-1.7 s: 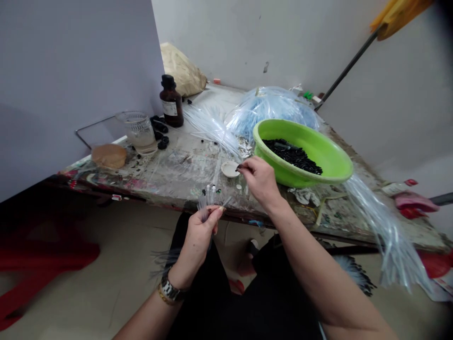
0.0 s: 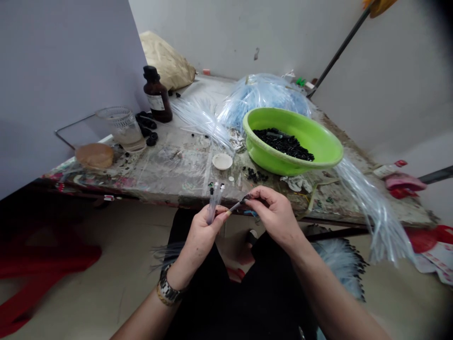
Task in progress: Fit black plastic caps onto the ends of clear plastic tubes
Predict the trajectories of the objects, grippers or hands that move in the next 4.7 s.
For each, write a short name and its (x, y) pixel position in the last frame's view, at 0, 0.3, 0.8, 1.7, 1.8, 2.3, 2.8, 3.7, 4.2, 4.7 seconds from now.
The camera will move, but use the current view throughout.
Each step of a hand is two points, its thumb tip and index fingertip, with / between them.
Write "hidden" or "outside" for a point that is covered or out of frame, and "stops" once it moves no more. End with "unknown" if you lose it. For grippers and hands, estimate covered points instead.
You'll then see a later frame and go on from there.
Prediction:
bundle of clear plastic tubes: (213, 205) (217, 207) (218, 209) (221, 210) (223, 211) (226, 211) (222, 210) (228, 214) stops
black plastic cap: (243, 199) (241, 205) (241, 211) (243, 215) (244, 215) (245, 218) (244, 216) (245, 223) (248, 221) (255, 215)
left hand: (228, 213)/(228, 216) (233, 216)/(234, 219) (234, 217)/(235, 219) (235, 219)/(237, 223) (235, 220)/(237, 223) (237, 222)/(238, 227) (233, 219)/(234, 223) (238, 222)/(238, 228) (242, 224)/(242, 229) (240, 231)/(245, 226)
right hand: (248, 200)/(248, 205) (247, 205)/(248, 210) (249, 210)/(249, 215) (252, 215)/(251, 222) (253, 215)/(252, 223) (250, 219)/(253, 227) (251, 217)/(250, 212) (249, 224)/(248, 228) (252, 222)/(253, 229) (258, 216)/(258, 220)

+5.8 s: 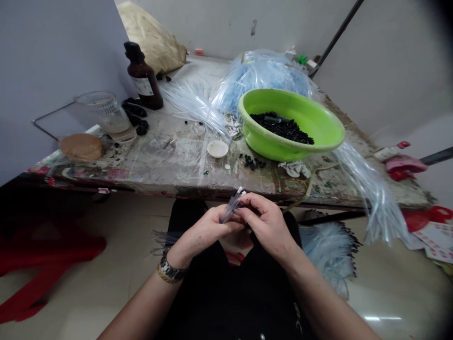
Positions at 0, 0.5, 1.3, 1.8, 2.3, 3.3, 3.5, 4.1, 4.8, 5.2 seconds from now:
bundle of clear plastic tubes: (229, 211) (221, 202) (218, 196) (215, 195) (203, 190) (194, 189) (194, 189) (194, 189) (193, 188) (199, 190)
black plastic cap: hidden hidden hidden (266, 165) (252, 159) (220, 144) (219, 144) (217, 147) (225, 165) (232, 181)
left hand: (243, 227)/(244, 226) (235, 214)/(233, 218) (230, 206)/(229, 212) (228, 202)/(228, 208) (218, 196)/(219, 199) (209, 194)/(211, 198) (209, 195)/(211, 199) (208, 194)/(211, 198) (210, 195)/(213, 195) (215, 198)/(217, 199)
right hand: (241, 209)/(234, 211) (244, 207)/(244, 210) (268, 167)/(264, 165) (267, 169)/(264, 168) (253, 163)/(252, 164) (225, 147)/(223, 150) (224, 146)/(222, 150) (220, 145)/(218, 147) (226, 167)/(229, 169) (235, 184)/(237, 186)

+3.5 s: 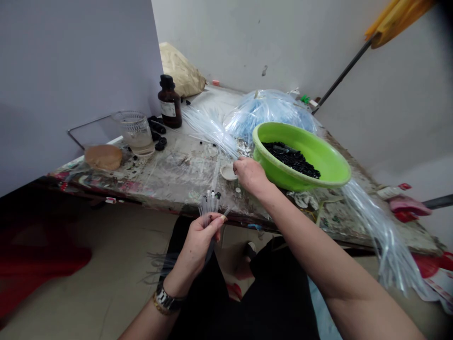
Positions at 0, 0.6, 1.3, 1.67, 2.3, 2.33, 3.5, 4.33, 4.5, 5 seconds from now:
bundle of clear plastic tubes: (209, 211) (208, 211) (208, 210) (215, 213) (218, 215) (218, 215) (226, 221) (230, 225) stops
black plastic cap: (234, 167) (232, 170) (242, 190) (249, 208) (250, 212) (250, 212) (251, 227) (253, 232) stops
left hand: (223, 218)/(224, 223) (223, 218)/(224, 221) (225, 219)/(227, 219) (231, 223)/(231, 224) (234, 226)/(234, 229) (234, 226)/(234, 229) (242, 233)/(244, 233) (242, 237)/(243, 239) (243, 237)/(244, 242) (242, 234)/(242, 238)
right hand: (238, 169)/(235, 173) (235, 168)/(232, 170) (244, 192)/(246, 195) (252, 211)/(254, 214) (253, 216)/(255, 220) (253, 216)/(255, 220) (258, 225)/(262, 233) (257, 234)/(260, 241) (256, 234)/(259, 241) (262, 232)/(258, 229)

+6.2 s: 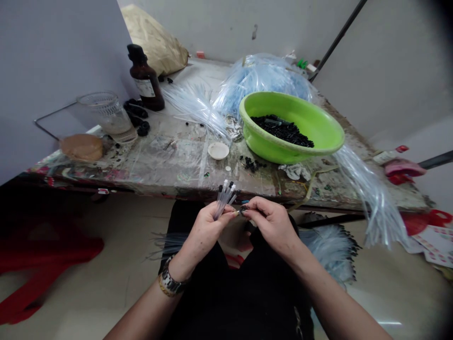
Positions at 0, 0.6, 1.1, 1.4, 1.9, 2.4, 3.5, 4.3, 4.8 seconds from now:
bundle of clear plastic tubes: (222, 204) (228, 215) (221, 204) (231, 204) (232, 206) (228, 197) (222, 199) (220, 196) (211, 191)
black plastic cap: (241, 211) (248, 207) (251, 202) hidden hidden hidden hidden hidden hidden
black plastic cap: hidden hidden hidden hidden hidden hidden (269, 168) (274, 174) (258, 163)
left hand: (236, 213)/(236, 218) (231, 233)/(242, 234) (230, 221)/(237, 222) (237, 224)/(245, 222) (244, 227)/(244, 224) (239, 211)/(238, 215) (236, 208)/(235, 213) (231, 206)/(231, 209) (225, 200)/(225, 203)
right hand: (246, 211)/(247, 217) (247, 209)/(250, 213) (253, 205)/(252, 206) (249, 205)/(243, 198) (248, 209)/(250, 213) (251, 205)/(251, 208) (270, 170)/(265, 168) (274, 172)/(277, 173) (255, 167)/(259, 168)

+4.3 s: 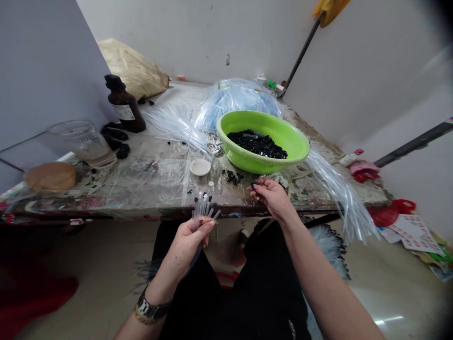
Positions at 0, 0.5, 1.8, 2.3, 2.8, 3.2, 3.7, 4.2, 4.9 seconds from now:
bundle of clear plastic tubes: (202, 214) (193, 211) (184, 212) (184, 212) (183, 212) (184, 212) (190, 213) (192, 214) (193, 214)
black plastic cap: (253, 186) (237, 178) (204, 162) (199, 169) (201, 171) (209, 192) (217, 204) (216, 207) (218, 214)
left hand: (214, 223)/(215, 226) (207, 218)/(208, 221) (197, 217)/(200, 220) (198, 217)/(200, 220) (197, 217)/(200, 218) (198, 217)/(202, 218) (204, 221)/(206, 223) (205, 222)/(207, 226) (206, 224)/(210, 228)
right hand: (252, 185)/(256, 185) (235, 182)/(239, 182) (207, 164)/(205, 168) (202, 167)/(199, 170) (205, 168)/(203, 173) (211, 192)/(213, 196) (221, 205)/(221, 210) (220, 207)/(221, 213) (223, 211)/(224, 218)

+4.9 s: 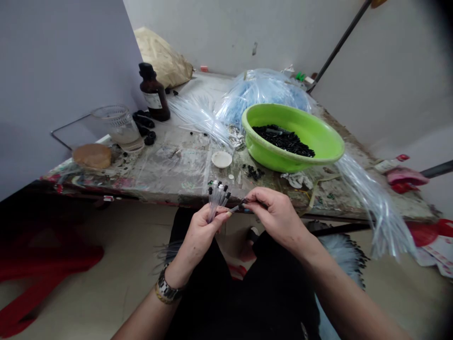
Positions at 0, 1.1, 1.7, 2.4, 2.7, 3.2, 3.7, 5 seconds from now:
bundle of clear plastic tubes: (215, 203) (218, 206) (223, 209) (224, 210) (224, 210) (226, 210) (229, 212) (248, 216)
black plastic cap: (241, 205) (242, 209) (243, 215) (247, 213) (246, 216) (244, 220) (248, 219) (270, 230)
left hand: (228, 214)/(230, 219) (233, 217)/(235, 221) (234, 220)/(234, 224) (236, 223)/(237, 221) (236, 222)/(235, 224) (238, 223)/(237, 227) (241, 227)/(241, 227) (263, 233)/(259, 236)
right hand: (246, 203)/(248, 211) (246, 211)/(247, 216) (247, 216)/(249, 224) (250, 217)/(253, 220) (250, 219)/(251, 223) (251, 221)/(250, 228) (253, 220)/(256, 227) (277, 232)/(275, 240)

